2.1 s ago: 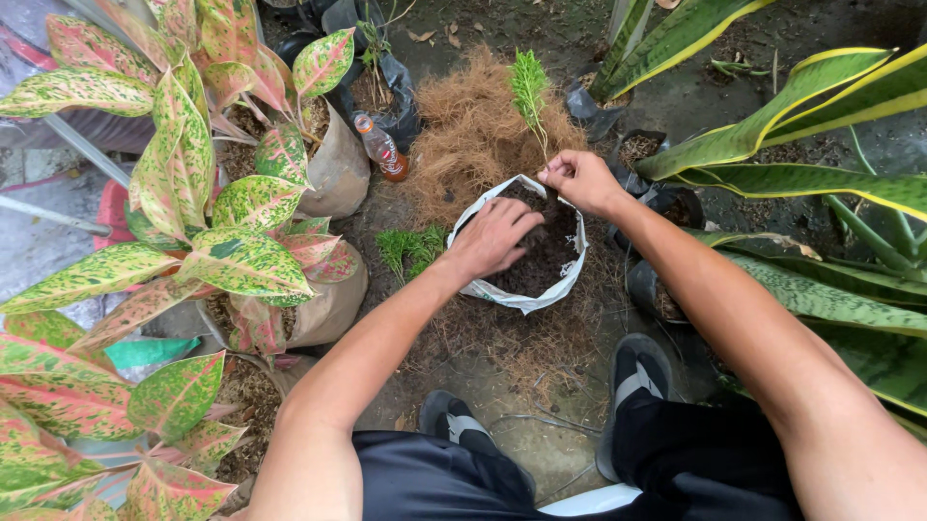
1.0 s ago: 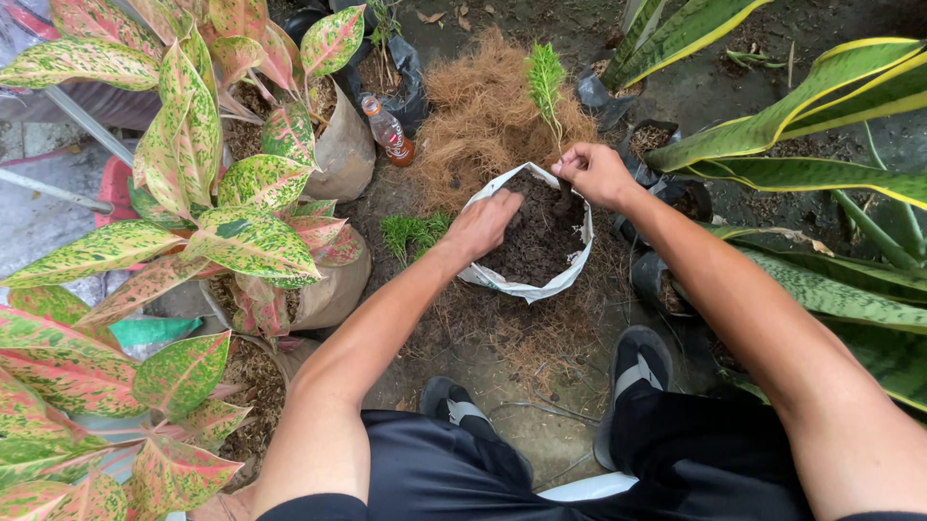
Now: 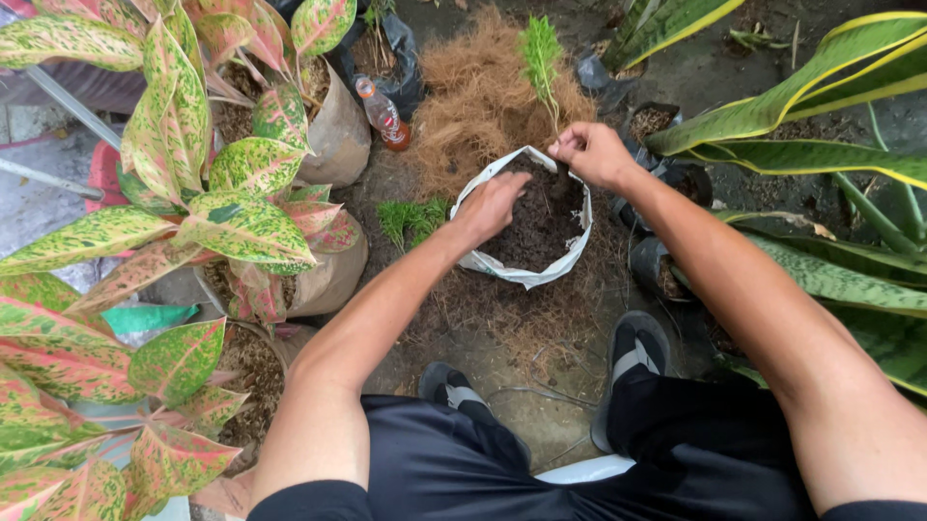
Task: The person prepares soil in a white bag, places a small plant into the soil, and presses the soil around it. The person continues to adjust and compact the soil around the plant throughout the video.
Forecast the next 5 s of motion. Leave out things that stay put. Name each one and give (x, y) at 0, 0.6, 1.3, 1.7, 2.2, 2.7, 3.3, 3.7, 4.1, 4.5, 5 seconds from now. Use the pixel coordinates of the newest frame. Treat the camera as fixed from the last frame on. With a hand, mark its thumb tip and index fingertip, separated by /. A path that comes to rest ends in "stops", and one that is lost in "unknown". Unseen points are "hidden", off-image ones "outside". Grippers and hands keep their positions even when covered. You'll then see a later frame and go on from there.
left hand: (501, 205)/(529, 177) (507, 210)/(532, 174) (508, 188)/(520, 183) (529, 197)/(533, 171) (541, 201)/(541, 181) (531, 231)/(533, 206) (522, 183)/(522, 179) (545, 211)/(540, 201) (550, 261)/(545, 260) (524, 181)/(528, 174) (528, 203)/(535, 187)

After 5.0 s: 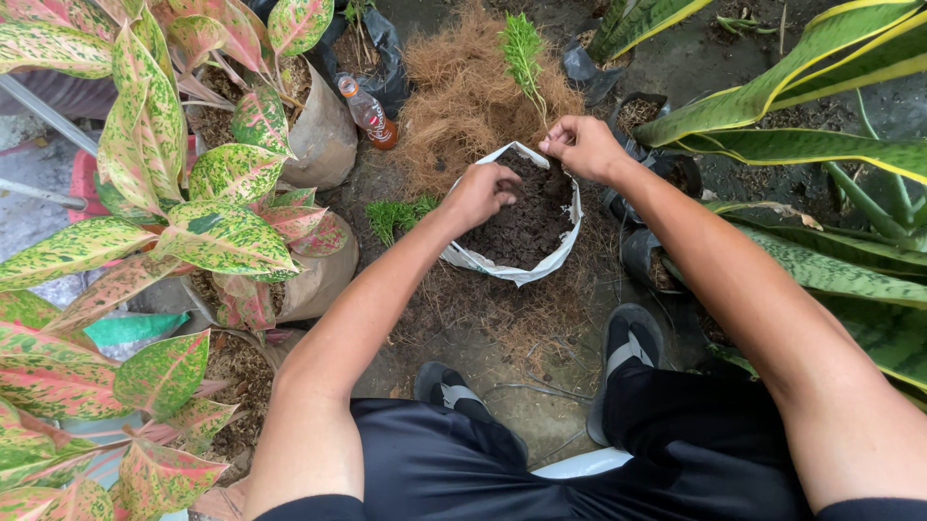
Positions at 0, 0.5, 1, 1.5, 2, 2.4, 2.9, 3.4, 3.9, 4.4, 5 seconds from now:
small green seedling: (526, 69) (525, 72) (548, 49) (569, 40) (565, 48) (560, 51) (559, 53) (525, 72) (510, 64) stops
left hand: (512, 201)/(519, 184) (510, 200)/(507, 182) (534, 206)/(530, 192) (553, 195)/(571, 178) (534, 206)/(531, 196) (545, 194)/(542, 189) (542, 221)/(555, 191) (506, 205)/(519, 196) (508, 202)/(512, 188) (520, 190)/(500, 170) (490, 179)/(496, 174)
right hand: (543, 147)/(550, 145) (542, 148)/(551, 148) (554, 126)/(566, 126) (578, 115)/(589, 116) (575, 126)/(588, 126) (569, 128)/(581, 128) (570, 130)/(584, 129) (545, 147)/(557, 146) (530, 140)/(543, 140) stops

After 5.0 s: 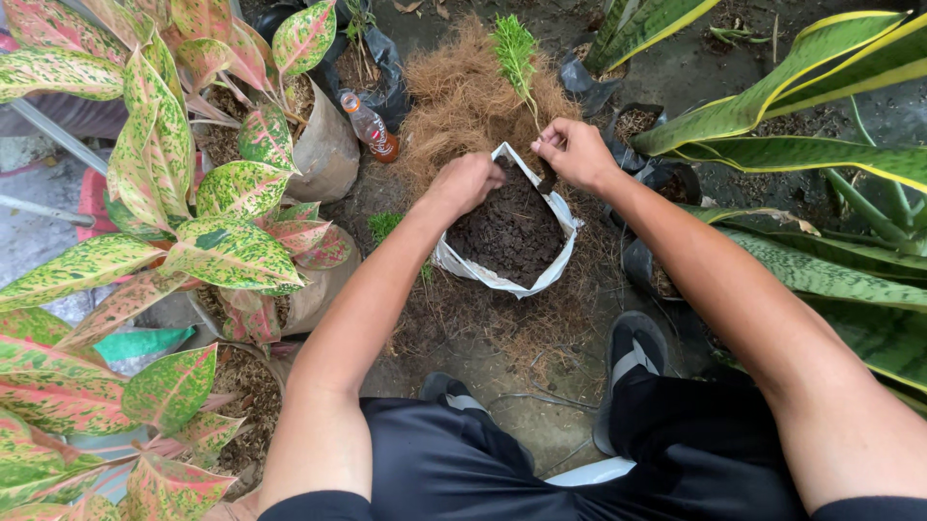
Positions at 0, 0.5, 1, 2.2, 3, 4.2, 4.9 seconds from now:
left hand: (497, 187)/(503, 182) (503, 204)/(511, 197) (493, 178)/(497, 172) (513, 211)/(513, 213) (524, 190)/(519, 187) (553, 293)/(570, 286) (508, 245)/(515, 204)
right hand: (534, 147)/(547, 147) (534, 147)/(546, 147) (531, 148)/(543, 149) (533, 151)/(543, 151) (538, 150)/(549, 149) (523, 155)/(534, 156) (522, 159)/(532, 159)

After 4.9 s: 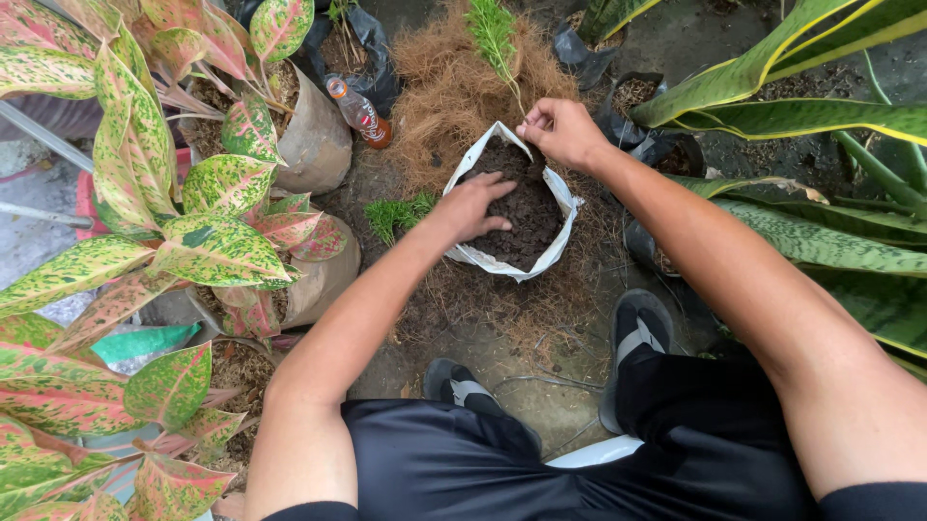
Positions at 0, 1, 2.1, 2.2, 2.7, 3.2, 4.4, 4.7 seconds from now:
small green seedling: (498, 51) (495, 61) (488, 119) (487, 121) (499, 114) (452, 138) (448, 145) (433, 156)
left hand: (508, 222)/(514, 180) (508, 191)/(522, 182) (515, 221)/(503, 174) (511, 219)/(502, 174) (506, 200)/(488, 177) (473, 192)/(496, 179) (493, 177)/(509, 182) (494, 178)/(503, 175)
right hand: (520, 133)/(531, 132) (521, 138)/(530, 136) (509, 177)/(514, 175) (513, 192)/(517, 183) (518, 191)/(529, 181) (522, 192)/(524, 184) (498, 197)/(541, 163) (521, 189)/(540, 164)

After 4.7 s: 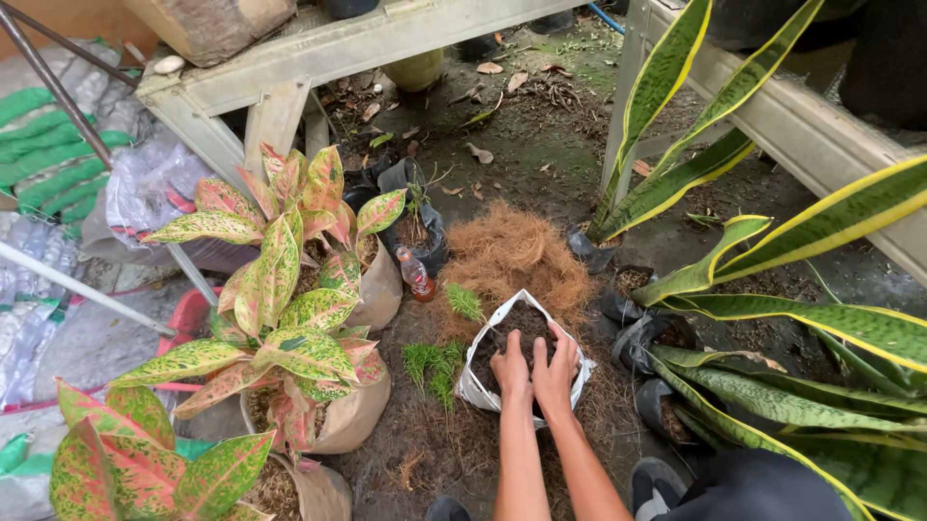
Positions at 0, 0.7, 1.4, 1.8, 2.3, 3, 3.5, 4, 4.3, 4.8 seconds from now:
small green seedling: (469, 308) (464, 314) (450, 321) (448, 317) (458, 304) (444, 315) (543, 258) (508, 266) (511, 263) (498, 287)
left hand: (514, 331)/(522, 330) (510, 330)/(520, 334) (506, 323)/(518, 322) (506, 330)/(516, 343) (501, 319)/(526, 323) (515, 331)/(517, 340) (500, 316)/(526, 314) (522, 320)/(530, 324) (522, 316)/(530, 326) (514, 308)/(539, 305)
right hand: (537, 340)/(552, 323) (543, 334)/(545, 323) (516, 347)/(517, 337) (538, 337)/(539, 328) (523, 347)/(536, 326) (541, 335)/(540, 327) (528, 346)/(536, 327) (539, 336)/(547, 319) (540, 337)/(539, 326) (531, 345)/(538, 323)

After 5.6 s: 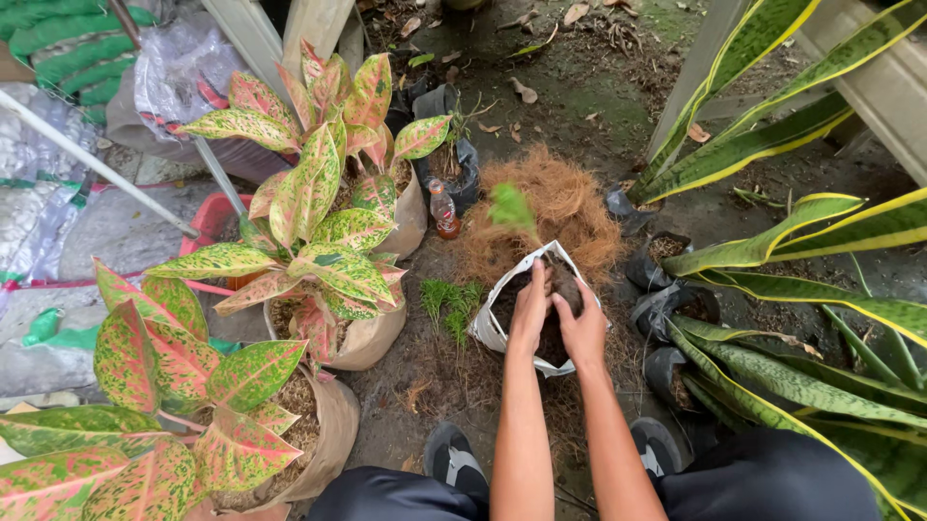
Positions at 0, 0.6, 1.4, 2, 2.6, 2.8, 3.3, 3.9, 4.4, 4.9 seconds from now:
small green seedling: (517, 216) (529, 216) (458, 265) (475, 249) (507, 245) (507, 245) (480, 255) (486, 245) (538, 214) (515, 230)
left hand: (534, 264)/(558, 274) (544, 273)/(546, 285) (529, 272)/(535, 278) (531, 278)/(540, 290) (524, 289)/(541, 291) (528, 286)/(536, 284) (516, 279)/(544, 280) (524, 281)/(552, 284) (526, 274)/(540, 266) (537, 271)/(559, 277)
right hand: (556, 298)/(573, 279) (568, 286)/(574, 271) (556, 295)/(568, 276) (545, 337)/(569, 297) (559, 308)/(574, 290) (544, 308)/(554, 284) (544, 307)/(546, 285) (547, 300)/(558, 280) (570, 294)/(563, 279) (566, 296)/(556, 285)

